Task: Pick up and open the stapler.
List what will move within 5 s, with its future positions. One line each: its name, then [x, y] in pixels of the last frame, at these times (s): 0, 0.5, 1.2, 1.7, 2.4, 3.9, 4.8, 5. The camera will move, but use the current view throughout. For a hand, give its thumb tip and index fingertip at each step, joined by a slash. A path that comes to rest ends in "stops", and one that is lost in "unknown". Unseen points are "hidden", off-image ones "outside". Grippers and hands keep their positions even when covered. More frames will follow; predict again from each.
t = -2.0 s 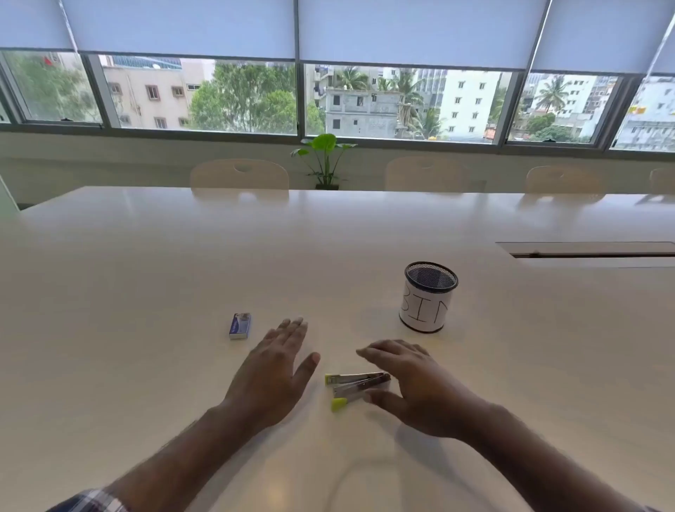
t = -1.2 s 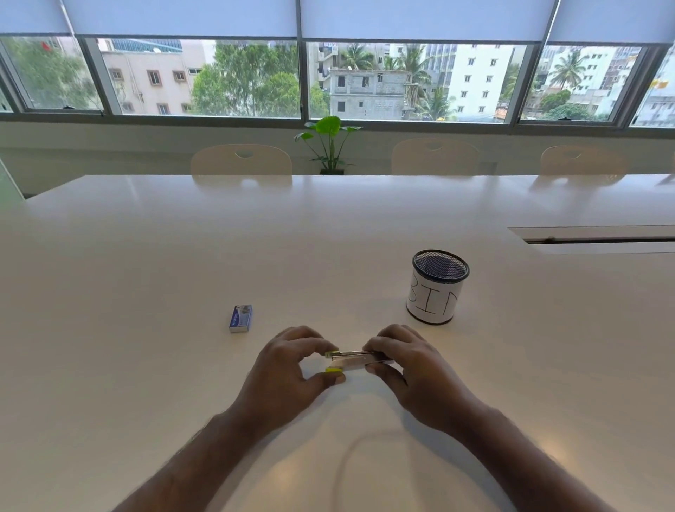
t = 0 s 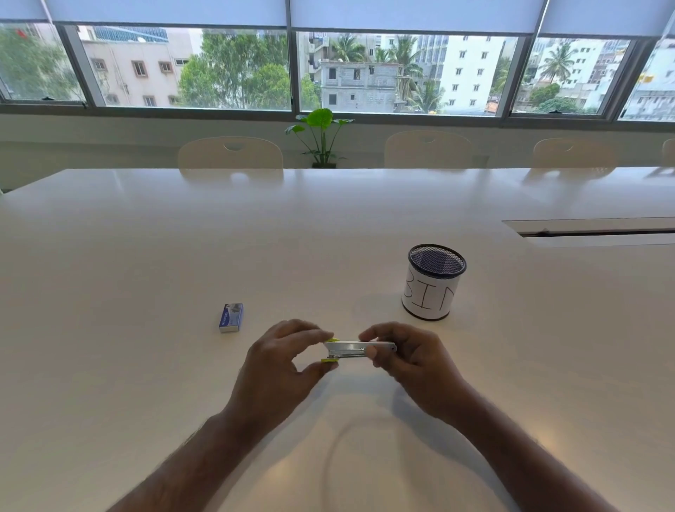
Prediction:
metal stapler with yellow-green tips: [356, 349] [359, 351] [358, 352] [356, 337] [327, 337] [314, 347] [339, 341] [340, 341]
left hand: [335, 360]/[333, 331] [333, 361]/[331, 334] [336, 365]/[331, 331] [336, 352]/[323, 315] [316, 332]/[332, 328] [308, 347]/[323, 343] [284, 338]/[301, 331] [281, 335]/[297, 330]
right hand: [364, 350]/[361, 342] [364, 362]/[359, 345] [365, 361]/[358, 341] [366, 350]/[363, 328] [333, 342]/[337, 309] [314, 338]/[306, 336] [382, 308]/[375, 302] [394, 320]/[382, 316]

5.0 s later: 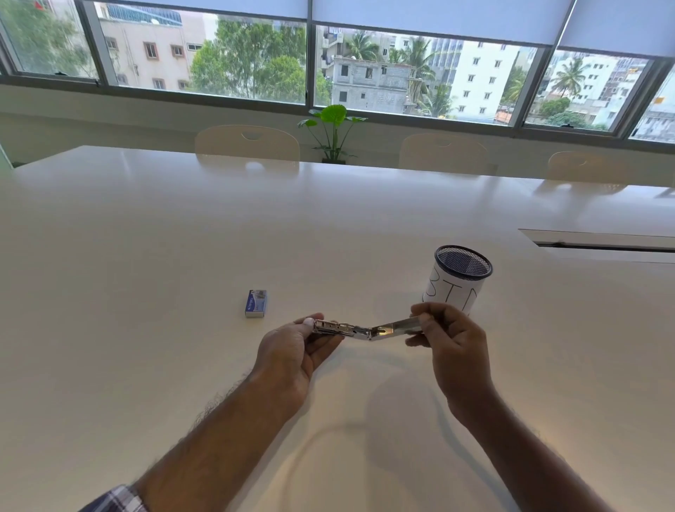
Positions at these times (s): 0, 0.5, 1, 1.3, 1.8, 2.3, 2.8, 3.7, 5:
metal stapler with yellow-green tips: [370, 333] [361, 339] [328, 340] [338, 340] [358, 349] [367, 351] [349, 332] [369, 314] [424, 324]
left hand: [309, 323]/[325, 319] [317, 326]/[331, 324] [321, 328]/[334, 326] [320, 328]/[333, 327] [310, 328]/[324, 325] [311, 309]/[324, 314] [320, 315]/[331, 310] [334, 314]/[360, 316] [305, 266]/[325, 267]
right hand: [422, 316]/[413, 311] [369, 321]/[377, 334] [329, 324]/[348, 340] [346, 333]/[346, 342] [362, 333]/[355, 343] [370, 340]/[363, 345] [360, 337]/[359, 337] [391, 329]/[384, 304] [379, 314]/[387, 316]

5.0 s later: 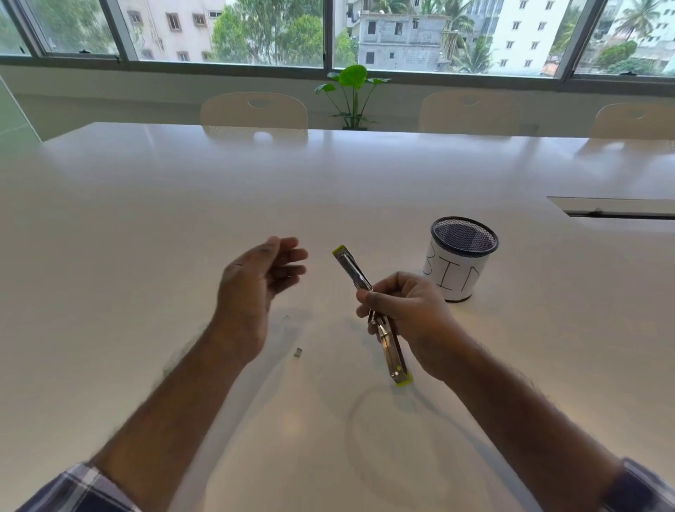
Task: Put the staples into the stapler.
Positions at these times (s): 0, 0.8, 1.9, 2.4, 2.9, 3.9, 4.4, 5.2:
metal stapler with yellow-green tips: [374, 314] [355, 317] [345, 310] [368, 317] stops
left hand: [275, 242]/[299, 243] [312, 284]/[315, 285] [266, 297]/[284, 283] [271, 325]/[268, 283] stops
right hand: [358, 296]/[368, 297] [343, 332]/[337, 302] [344, 303]/[348, 276] [285, 348]/[294, 338] [347, 278]/[350, 279] [362, 293]/[361, 297] [310, 366]/[319, 367] [326, 349]/[327, 360]

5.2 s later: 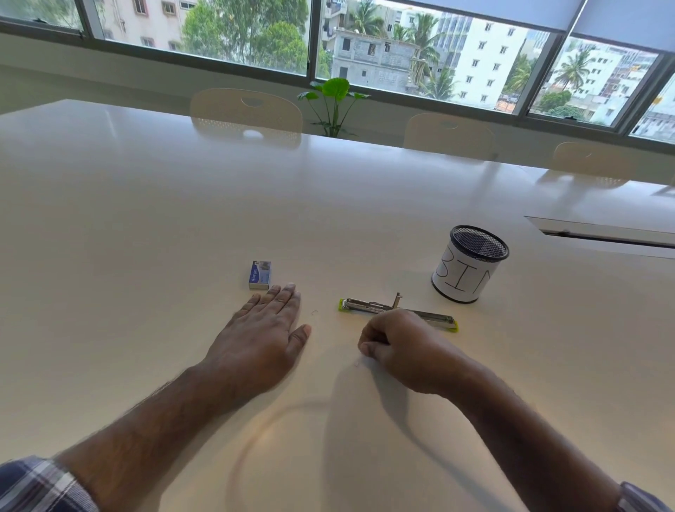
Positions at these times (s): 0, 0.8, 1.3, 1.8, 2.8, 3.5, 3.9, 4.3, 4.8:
right hand: [364, 342]/[363, 353] [354, 350]/[362, 357] [360, 353]/[360, 362] [355, 367]/[364, 370] [364, 370]/[363, 371] [361, 371]/[362, 371] [376, 382]/[356, 384] outside/[394, 499] outside

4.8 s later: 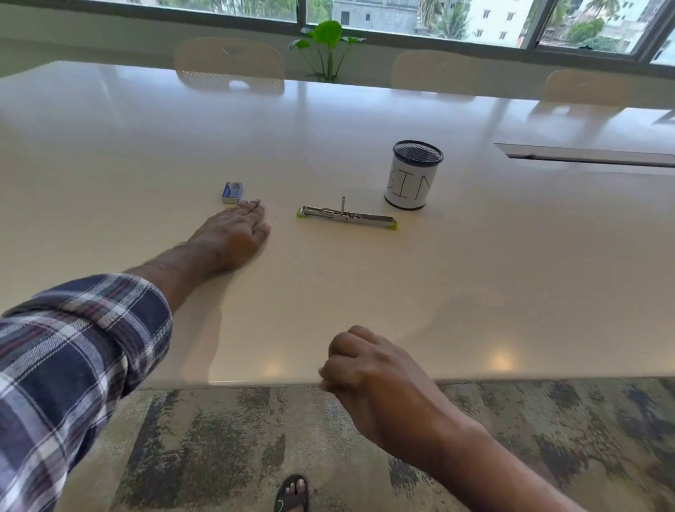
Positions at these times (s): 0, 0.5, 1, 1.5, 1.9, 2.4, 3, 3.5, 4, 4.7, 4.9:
right hand: [323, 380]/[328, 390] [346, 305]/[342, 307] [411, 144]/[408, 145] [412, 142]/[412, 143] [421, 133]/[418, 138] [315, 185]/[300, 182] [295, 222]/[272, 218] [302, 268]/[307, 283] [316, 402]/[316, 373] [348, 325]/[344, 326] [373, 248]/[370, 250]

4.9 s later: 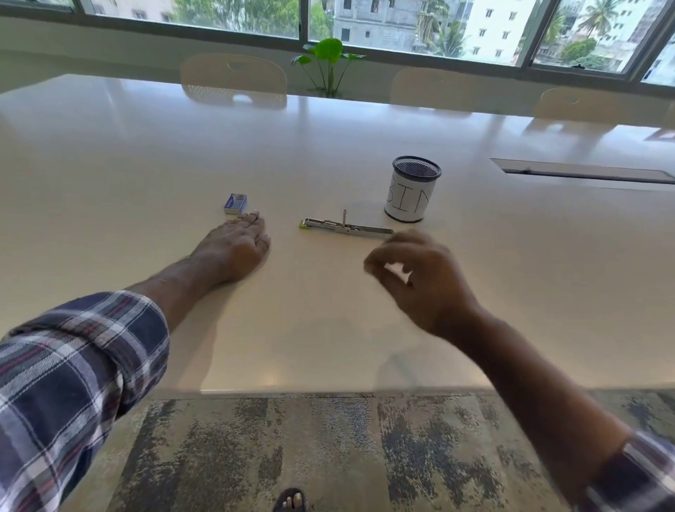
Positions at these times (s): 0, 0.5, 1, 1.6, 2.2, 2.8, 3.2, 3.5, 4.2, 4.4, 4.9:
small blue and white staple box: [235, 203] [235, 203] [235, 203] [235, 203] [245, 202] [277, 180] [283, 186] [286, 186] [279, 181] stops
left hand: [267, 235]/[260, 215] [269, 233]/[262, 213] [270, 232]/[263, 209] [270, 232]/[266, 209] [253, 205]/[236, 191] [285, 195]/[269, 177] [289, 203]/[280, 184] [288, 206]/[282, 183] [282, 206]/[278, 176] stops
right hand: [375, 260]/[371, 262] [419, 149]/[413, 149] [424, 155]/[423, 158] [370, 164]/[368, 167] [286, 207]/[285, 199] [283, 186]/[285, 170] [287, 189]/[289, 179] [299, 183]/[292, 180] [293, 192]/[284, 184] [290, 199]/[281, 185] [284, 204]/[277, 196]

